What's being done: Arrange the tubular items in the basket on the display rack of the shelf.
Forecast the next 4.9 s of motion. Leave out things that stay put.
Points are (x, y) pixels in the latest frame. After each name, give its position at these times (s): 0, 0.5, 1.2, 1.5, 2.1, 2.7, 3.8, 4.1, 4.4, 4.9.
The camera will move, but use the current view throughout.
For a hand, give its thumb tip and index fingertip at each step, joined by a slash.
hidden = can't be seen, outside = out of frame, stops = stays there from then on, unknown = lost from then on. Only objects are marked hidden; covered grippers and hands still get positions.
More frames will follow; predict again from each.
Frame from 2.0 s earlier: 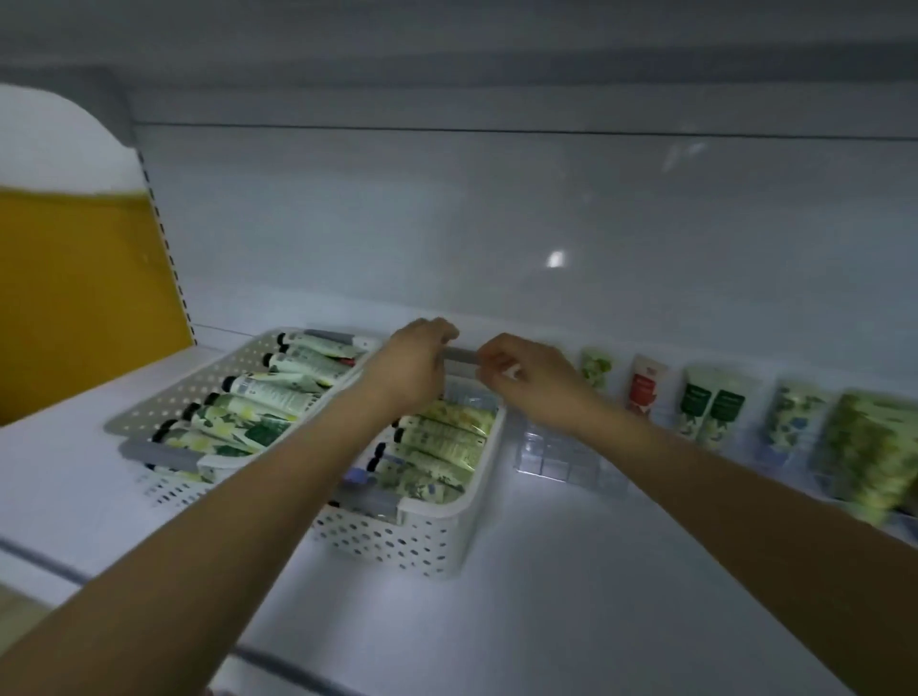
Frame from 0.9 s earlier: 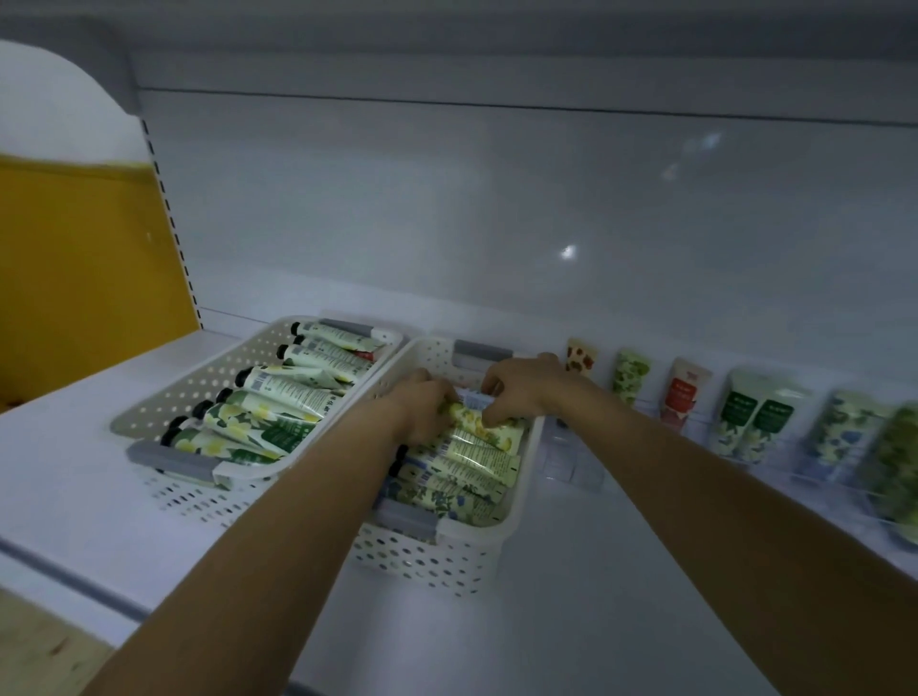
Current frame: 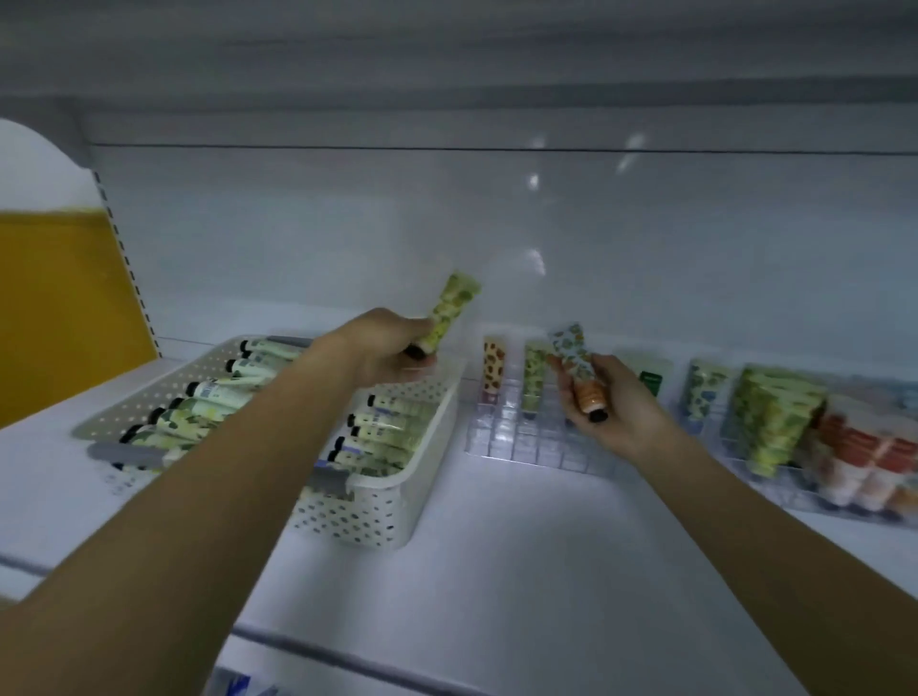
yellow-green patterned cream tube: (446, 311) (702, 410) (733, 439) (746, 441) (819, 476) (829, 484) (836, 474) (879, 417) (849, 424) (813, 439)
light blue and orange cream tube: (579, 370) (760, 476) (802, 494) (811, 493) outside outside hidden hidden hidden hidden
left hand: (435, 320)/(435, 339) (699, 416)/(703, 422) (742, 466)/(729, 448) (752, 475)/(745, 456) (816, 510)/(812, 486) (827, 520)/(825, 499) (834, 514)/(837, 489) (783, 525)/(774, 492) (770, 551)/(770, 533) (771, 557)/(773, 545)
right hand: (582, 353)/(558, 353) (754, 475)/(755, 469) (797, 494)/(800, 493) (810, 496)/(814, 481) outside outside (872, 445)/(876, 440) outside (899, 396)/(893, 388) (846, 402)/(837, 388)

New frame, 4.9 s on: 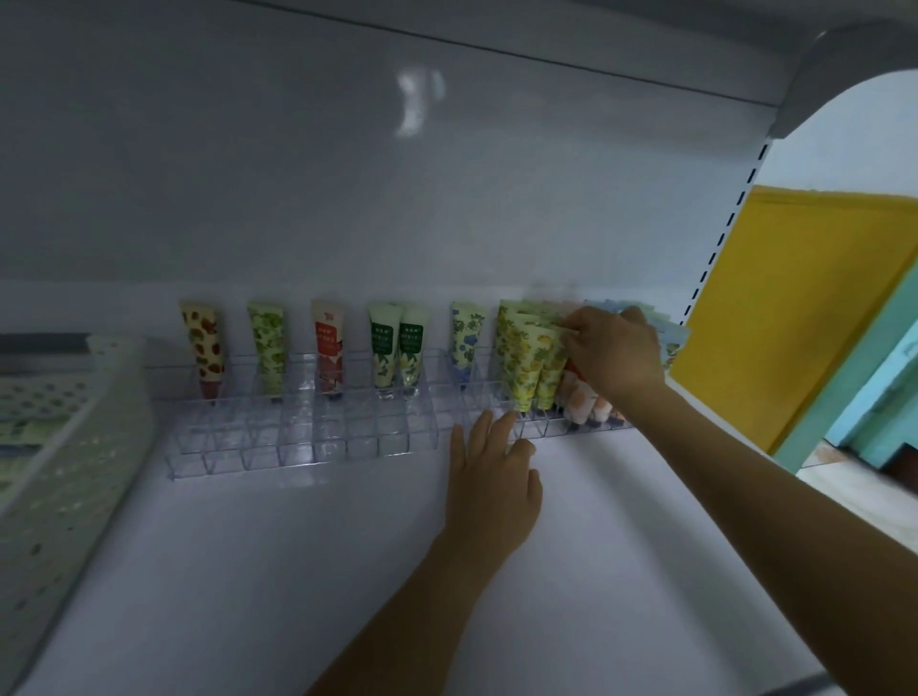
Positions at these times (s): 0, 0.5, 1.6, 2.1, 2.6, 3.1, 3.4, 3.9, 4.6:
green and blue floral cream tube: hidden hidden (21, 440) (26, 455) outside outside outside (346, 298) (422, 364)
green and blue floral cream tube: hidden hidden outside outside (0, 470) outside outside (392, 324) (577, 339)
left hand: (527, 492)/(529, 478) (394, 388)/(405, 379) outside outside outside outside outside (381, 345)/(386, 339) (434, 388)/(442, 386)
right hand: (573, 328)/(566, 315) (412, 298)/(401, 285) (23, 497)/(89, 416) (52, 496)/(96, 422) (88, 477)/(110, 428) (32, 355)/(46, 377) (78, 223)/(71, 237) (406, 237)/(406, 235) (588, 301)/(598, 297)

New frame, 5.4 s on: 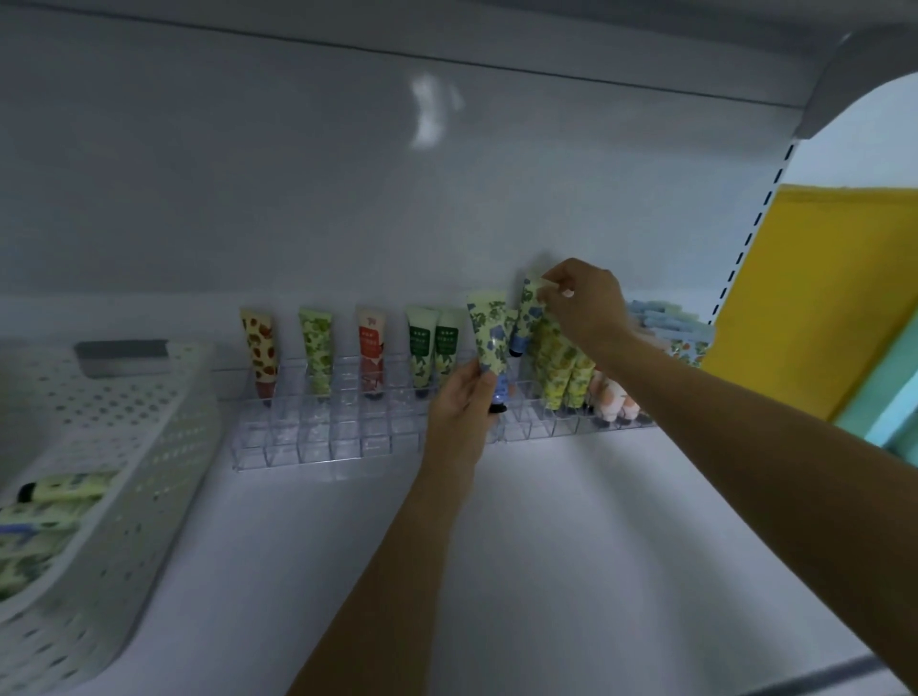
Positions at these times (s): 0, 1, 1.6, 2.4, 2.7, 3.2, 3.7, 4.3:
yellow-green patterned cream tube: (69, 488) (69, 488) (69, 488) (69, 488) (69, 488) (69, 488) (97, 486) (34, 429)
green and blue floral cream tube: (50, 514) (50, 514) (50, 514) (50, 514) (50, 514) (50, 514) (58, 518) (53, 493)
left hand: (493, 371)/(493, 358) (488, 368)/(496, 358) (491, 373)/(500, 364) (498, 419)/(499, 400) (496, 421)/(503, 411) (217, 316)/(248, 291) (36, 510)/(62, 472) (36, 520)/(44, 483)
right hand: (543, 284)/(543, 281) (542, 293)/(542, 280) (502, 299)/(494, 297) (515, 309)/(514, 310) (514, 312)/(517, 312) (211, 288)/(220, 297) (94, 521)/(130, 468) (66, 438)/(84, 414)

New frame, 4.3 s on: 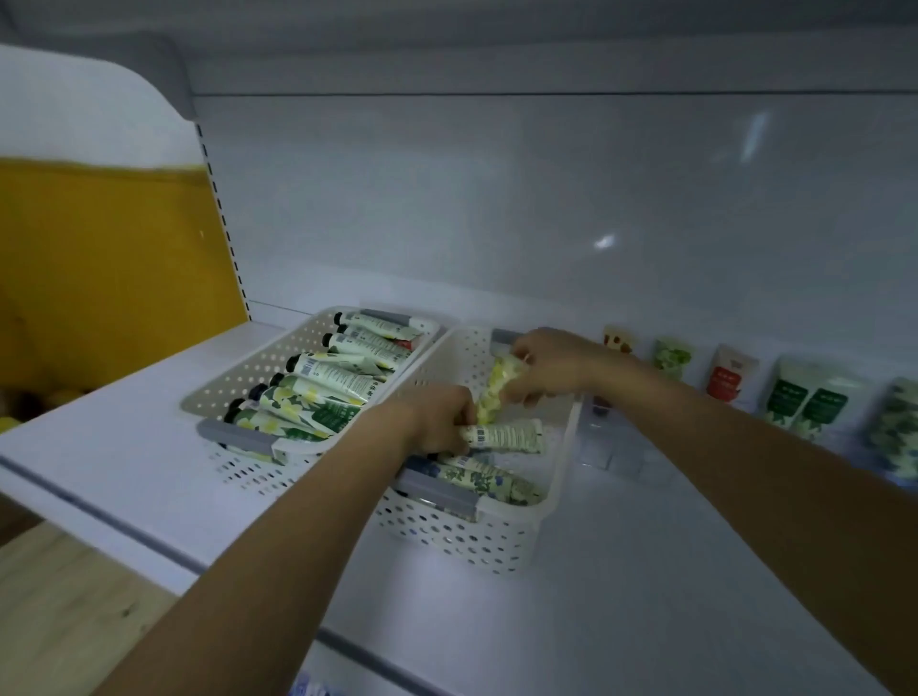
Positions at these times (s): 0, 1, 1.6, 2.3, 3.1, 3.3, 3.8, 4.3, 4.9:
yellow-green patterned cream tube: (496, 389) outside outside outside hidden hidden hidden hidden hidden
green and blue floral cream tube: (499, 438) (904, 467) outside outside outside outside outside outside hidden
left hand: (468, 449)/(475, 425) (860, 473)/(889, 527) outside outside outside outside outside/(916, 509) outside/(910, 591) (784, 361)/(751, 316)
right hand: (498, 399)/(512, 385) outside outside outside outside outside outside outside (771, 330)/(754, 337)

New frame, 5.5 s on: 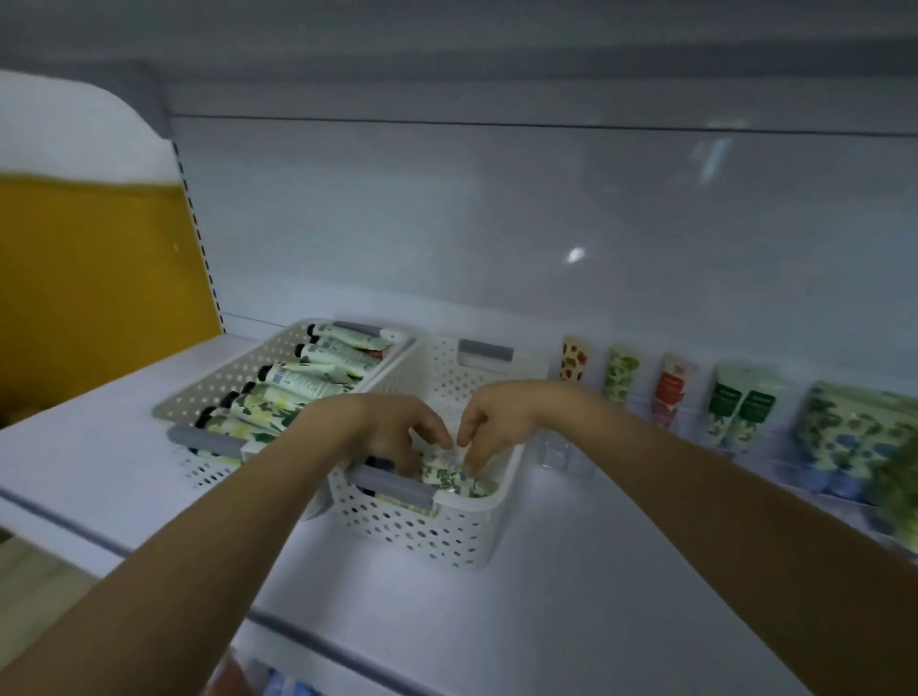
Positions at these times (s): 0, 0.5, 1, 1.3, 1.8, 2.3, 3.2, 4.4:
green and blue floral cream tube: (445, 465) (448, 451) (445, 419) (469, 327) (741, 339) (872, 448) (804, 423) outside
green and blue floral cream tube: (452, 482) (435, 473) (429, 448) (470, 374) (818, 404) outside (881, 450) (859, 459)
left hand: (417, 479)/(454, 452) (438, 461)/(453, 430) (423, 457)/(430, 444) (468, 359)/(470, 355) (730, 368)/(738, 383) (867, 484)/(863, 498) (807, 450)/(823, 459) (870, 515)/(846, 478)
right hand: (455, 473)/(452, 447) (468, 481)/(480, 451) (466, 438)/(462, 422) (502, 338)/(532, 303) (785, 380)/(766, 401) outside (874, 449)/(877, 440) outside

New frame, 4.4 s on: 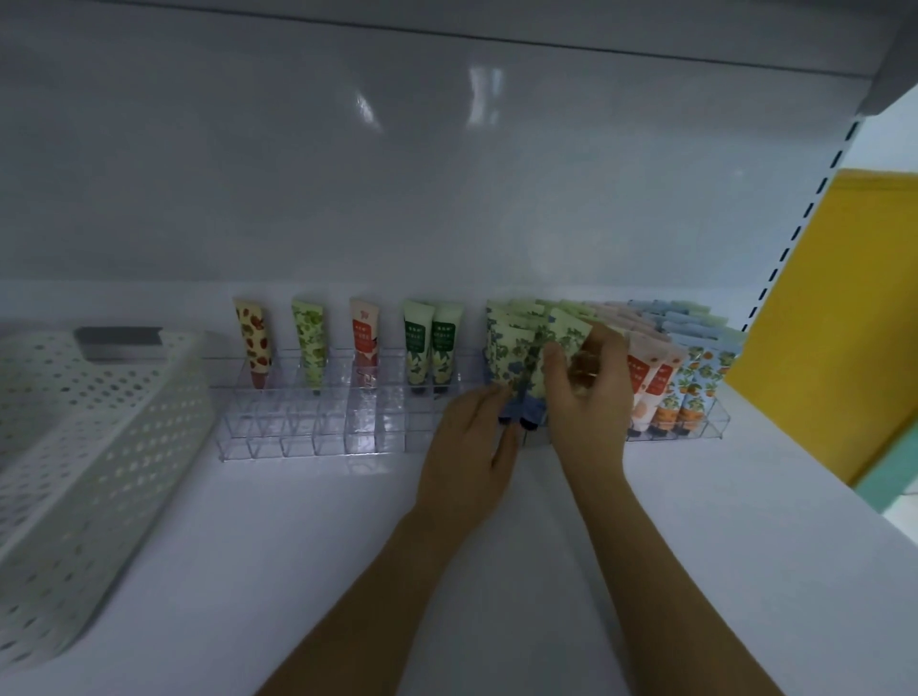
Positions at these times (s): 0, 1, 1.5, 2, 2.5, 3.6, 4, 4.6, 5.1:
white perforated basket with grey handles: (89, 474) (89, 474) (89, 474) (89, 474) (26, 484) outside stops
yellow-green patterned cream tube: hidden hidden hidden hidden outside (93, 461) (108, 458) (78, 278) (411, 345)
green and blue floral cream tube: hidden hidden hidden hidden hidden (113, 489) (111, 494) (105, 495) (107, 283)
left hand: (513, 419)/(507, 388) (510, 453)/(503, 425) (476, 405)/(471, 373) outside outside (101, 494)/(103, 444) (104, 491)/(96, 436) (100, 513)/(76, 500) (123, 335)/(109, 317)
right hand: (550, 342)/(563, 331) (538, 353)/(557, 327) (530, 351)/(530, 327) outside outside (102, 479)/(127, 437) (152, 472)/(155, 438) (127, 277)/(135, 275) (420, 304)/(403, 327)

